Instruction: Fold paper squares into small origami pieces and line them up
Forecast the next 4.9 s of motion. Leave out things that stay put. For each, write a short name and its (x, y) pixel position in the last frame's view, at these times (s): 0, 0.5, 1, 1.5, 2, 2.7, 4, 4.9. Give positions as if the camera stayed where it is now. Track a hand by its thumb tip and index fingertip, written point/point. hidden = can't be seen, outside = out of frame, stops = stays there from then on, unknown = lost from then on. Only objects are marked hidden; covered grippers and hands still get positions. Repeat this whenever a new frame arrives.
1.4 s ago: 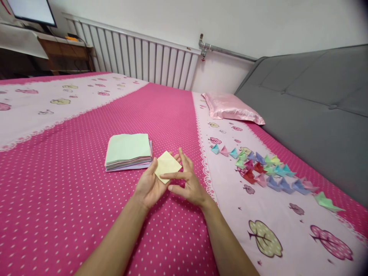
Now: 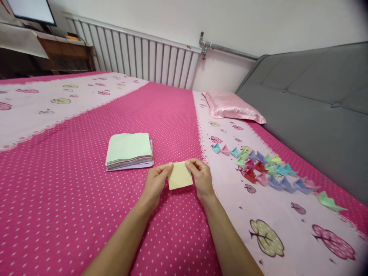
pale yellow origami paper: (180, 176) (183, 172) (186, 172) (190, 169) outside outside outside outside
left hand: (175, 164)/(180, 167) (191, 183)/(190, 185) (192, 191)/(189, 195) (183, 185)/(180, 191) (134, 275)/(144, 255) outside outside outside
right hand: (187, 161)/(186, 165) (190, 160)/(188, 164) (195, 159)/(192, 163) (195, 160)/(194, 163) outside outside outside outside

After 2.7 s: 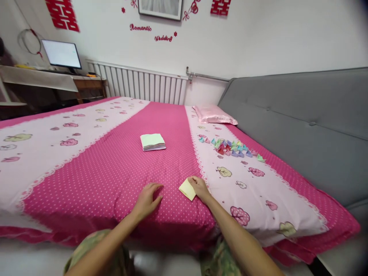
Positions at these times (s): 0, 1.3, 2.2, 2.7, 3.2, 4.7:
pale yellow origami paper: (188, 189) (183, 194) stops
left hand: (161, 194)/(164, 185) (175, 202)/(179, 193) (177, 197)/(180, 193) (176, 192)/(176, 193) (174, 190)/(172, 194) (174, 200)/(180, 196)
right hand: (188, 178)/(188, 184) (196, 196)/(185, 188) (191, 199)/(185, 192) (187, 195)/(186, 192) (187, 191)/(190, 194) (196, 194)/(189, 189)

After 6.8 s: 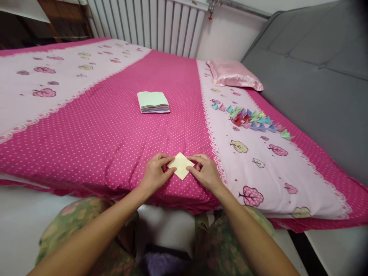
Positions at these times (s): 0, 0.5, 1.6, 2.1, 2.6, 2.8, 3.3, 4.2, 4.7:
left hand: (175, 167)/(175, 158) (175, 167)/(175, 158) (174, 168)/(175, 159) (174, 168)/(175, 160) (173, 167)/(176, 159) (173, 166)/(176, 163) (168, 170)/(175, 169) (177, 172)/(176, 168) (171, 168)/(169, 169)
right hand: (188, 167)/(187, 158) (189, 167)/(187, 159) (188, 167)/(187, 159) (188, 167)/(186, 158) (188, 167)/(187, 159) (189, 166)/(189, 162) (195, 169)/(186, 167) (182, 175)/(181, 166) (188, 170)/(188, 166)

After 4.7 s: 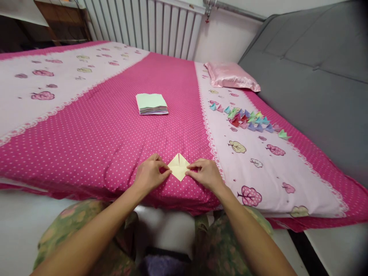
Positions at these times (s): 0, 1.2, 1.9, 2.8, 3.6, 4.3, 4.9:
left hand: (170, 170)/(168, 170) (176, 170)/(173, 170) (180, 171)/(180, 167) (180, 174)/(181, 166) (177, 168)/(175, 170) (179, 170)/(177, 171) (176, 174)/(175, 178)
right hand: (187, 171)/(187, 167) (186, 168)/(186, 157) (182, 172)/(182, 163) (181, 173)/(183, 163) (179, 176)/(180, 160) (176, 179)/(179, 164) (182, 173)/(179, 163)

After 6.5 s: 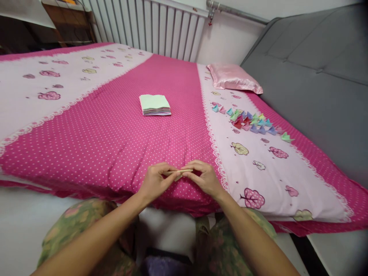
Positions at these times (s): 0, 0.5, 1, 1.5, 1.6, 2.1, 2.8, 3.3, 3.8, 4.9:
left hand: (180, 173)/(180, 176) (178, 171)/(177, 174) (178, 170)/(178, 174) (177, 171)/(177, 176) (179, 172)/(177, 177) (177, 170)/(178, 172) (179, 171)/(179, 167) (175, 166)/(177, 169) stops
right hand: (184, 174)/(180, 169) (187, 170)/(182, 169) (188, 169)/(184, 170) (186, 171)/(184, 170) (185, 173)/(182, 171) (188, 168)/(187, 168) (189, 167)/(187, 167) (185, 171)/(183, 170) (183, 175)/(182, 172) (184, 174)/(180, 170)

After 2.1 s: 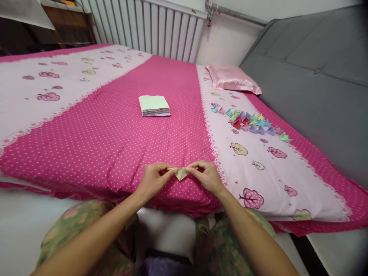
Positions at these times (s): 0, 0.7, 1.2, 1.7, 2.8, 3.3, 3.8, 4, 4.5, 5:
pale yellow origami paper: (181, 172) (180, 171) (179, 171) (179, 172) (179, 171) (183, 180) (185, 169) (185, 167) (184, 171) (180, 171)
left hand: (177, 170)/(177, 172) (178, 171)/(179, 167) (175, 167)/(177, 169) (175, 166)/(176, 170) (176, 167)/(177, 169) (182, 175)/(181, 172) (184, 182)/(176, 158) (183, 183)/(189, 173) (177, 175)/(184, 167) (182, 168)/(184, 160)
right hand: (187, 169)/(186, 169) (188, 167)/(186, 167) (185, 171)/(182, 170) (183, 176)/(181, 173) (183, 175)/(179, 170) (181, 178)/(181, 169) (185, 172)/(186, 163) (184, 172)/(186, 164) (184, 173)/(185, 165) (189, 170)/(183, 166)

